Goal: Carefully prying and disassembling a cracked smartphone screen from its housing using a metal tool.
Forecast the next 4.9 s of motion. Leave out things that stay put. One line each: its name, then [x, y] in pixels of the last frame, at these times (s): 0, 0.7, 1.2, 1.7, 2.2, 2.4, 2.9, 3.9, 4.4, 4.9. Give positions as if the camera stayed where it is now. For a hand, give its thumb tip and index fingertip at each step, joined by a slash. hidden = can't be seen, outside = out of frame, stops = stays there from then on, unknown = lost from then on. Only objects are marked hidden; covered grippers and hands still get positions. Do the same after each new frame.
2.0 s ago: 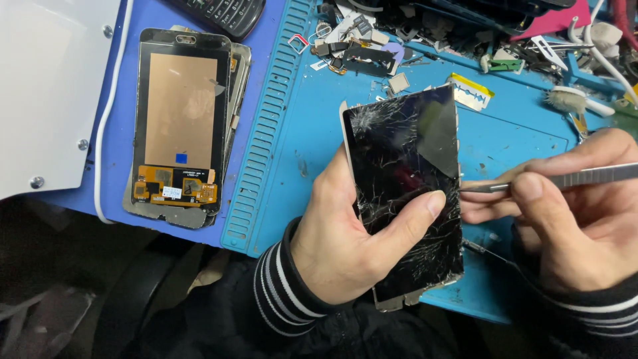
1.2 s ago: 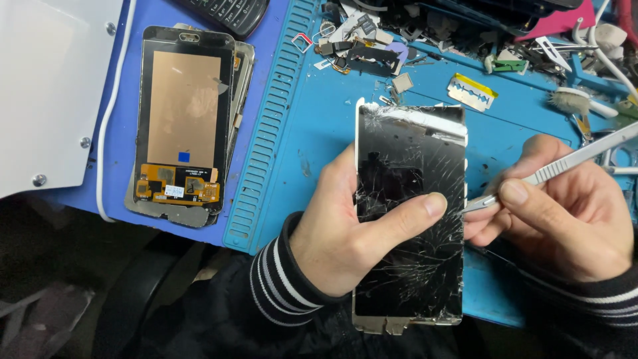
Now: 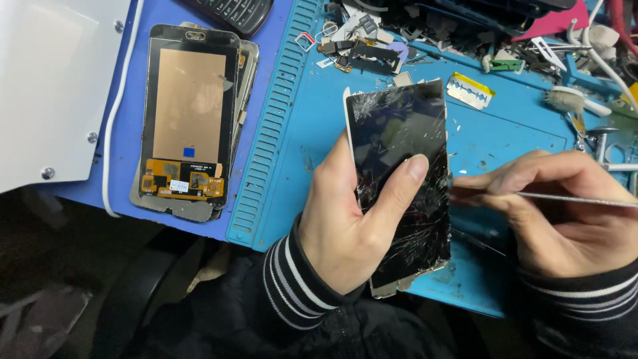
cracked black smartphone screen: [402, 187] [402, 190] [408, 196] [411, 193] [405, 186] [401, 188] [426, 205] [415, 215] [404, 212] [396, 205]
metal scalpel: [553, 197] [566, 195] [567, 171] [558, 178] [553, 249] [577, 235] [547, 217] [548, 218] [523, 211] [592, 208]
left hand: [421, 167]/[422, 127] [420, 171]/[416, 116] [425, 176]/[427, 136] [429, 178]/[429, 142] [425, 172]/[421, 120] [418, 166]/[414, 124] [442, 184]/[450, 136] [424, 178]/[429, 138] [412, 172]/[413, 116] [411, 182]/[413, 135]
right hand: [496, 196]/[519, 185] [512, 181]/[517, 194] [524, 173]/[539, 165] [504, 187]/[522, 178] [477, 219]/[473, 221] [497, 213]/[515, 210] [501, 193]/[484, 174] [498, 208]/[486, 181] [473, 209]/[469, 196] outside/[631, 130]

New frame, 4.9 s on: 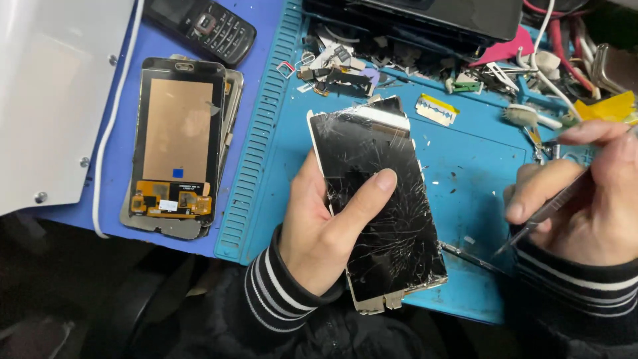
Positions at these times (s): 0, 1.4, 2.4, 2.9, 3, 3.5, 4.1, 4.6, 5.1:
cracked black smartphone screen: [377, 204] [381, 198] [389, 187] [394, 208] [399, 215] [385, 230] [379, 224] [392, 222] [387, 244]
metal scalpel: [554, 202] [518, 174] [575, 161] [621, 160] [620, 164] outside outside [636, 297] [557, 286]
left hand: [388, 182]/[387, 143] [393, 186]/[391, 140] [399, 163]/[397, 122] [403, 189]/[407, 157] [406, 195]/[409, 159] [392, 207]/[398, 163] [387, 203]/[390, 164] [399, 205]/[404, 180] [401, 229]/[414, 198]
right hand: outside/[578, 133] [492, 176]/[507, 153] [527, 167]/[535, 154] [530, 152]/[550, 139] [525, 158]/[548, 141] [606, 218]/[636, 206] [590, 279]/[606, 271] [545, 252]/[572, 253] [504, 243]/[533, 237]

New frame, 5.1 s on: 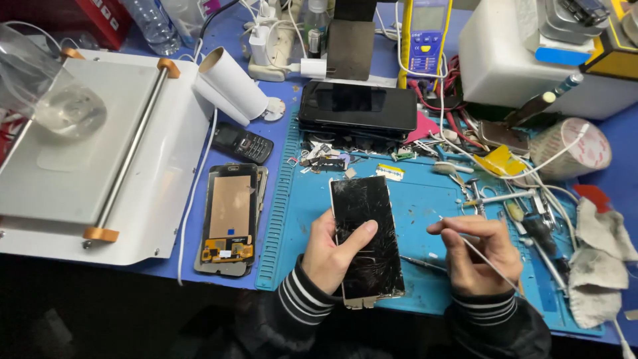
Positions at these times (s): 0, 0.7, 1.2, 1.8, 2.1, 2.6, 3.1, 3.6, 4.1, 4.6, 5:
cracked black smartphone screen: [367, 240] [370, 240] [371, 241] [369, 235] [370, 229] [368, 221] [366, 220] [364, 220] [361, 213] stops
metal scalpel: [480, 254] [468, 260] [470, 256] [483, 218] [461, 219] [465, 228] [463, 229] [460, 230] [455, 228] [458, 223] [450, 224]
left hand: [371, 228]/[377, 211] [374, 228]/[376, 212] [379, 234]/[378, 216] [376, 230]/[374, 210] [373, 227]/[373, 208] [373, 222]/[372, 202] [372, 220]/[370, 201] [370, 221]/[368, 200] stops
right hand: [443, 235]/[456, 227] [417, 241]/[422, 227] [423, 241]/[421, 226] [448, 216]/[467, 209] [442, 214]/[456, 207] [460, 223]/[462, 211] [457, 227]/[462, 211] [458, 227]/[461, 213] [446, 222]/[453, 215] [448, 219]/[455, 211] [434, 219]/[448, 214]

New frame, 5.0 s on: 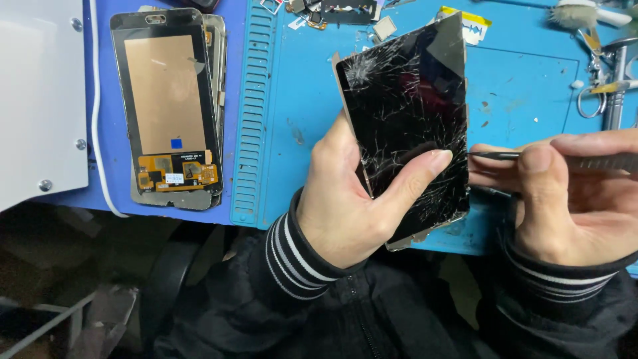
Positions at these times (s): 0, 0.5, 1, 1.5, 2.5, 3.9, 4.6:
cracked black smartphone screen: [410, 130] [412, 149] [413, 163] [411, 169] [411, 162] [408, 160] [422, 169]
metal scalpel: [573, 162] [574, 152] [562, 152] [563, 159] [587, 176] [602, 156] [584, 151]
left hand: [438, 159]/[422, 107] [439, 169]/[425, 121] [438, 170]/[439, 113] [434, 170]/[430, 119] [431, 159]/[421, 104] [428, 160]/[424, 104] [441, 174]/[447, 112]
right hand: [539, 146]/[574, 141] [546, 149]/[568, 126] [528, 156]/[546, 141] [519, 167]/[537, 156] [542, 159]/[576, 149] [583, 144]/[610, 132] [557, 138]/[583, 127]

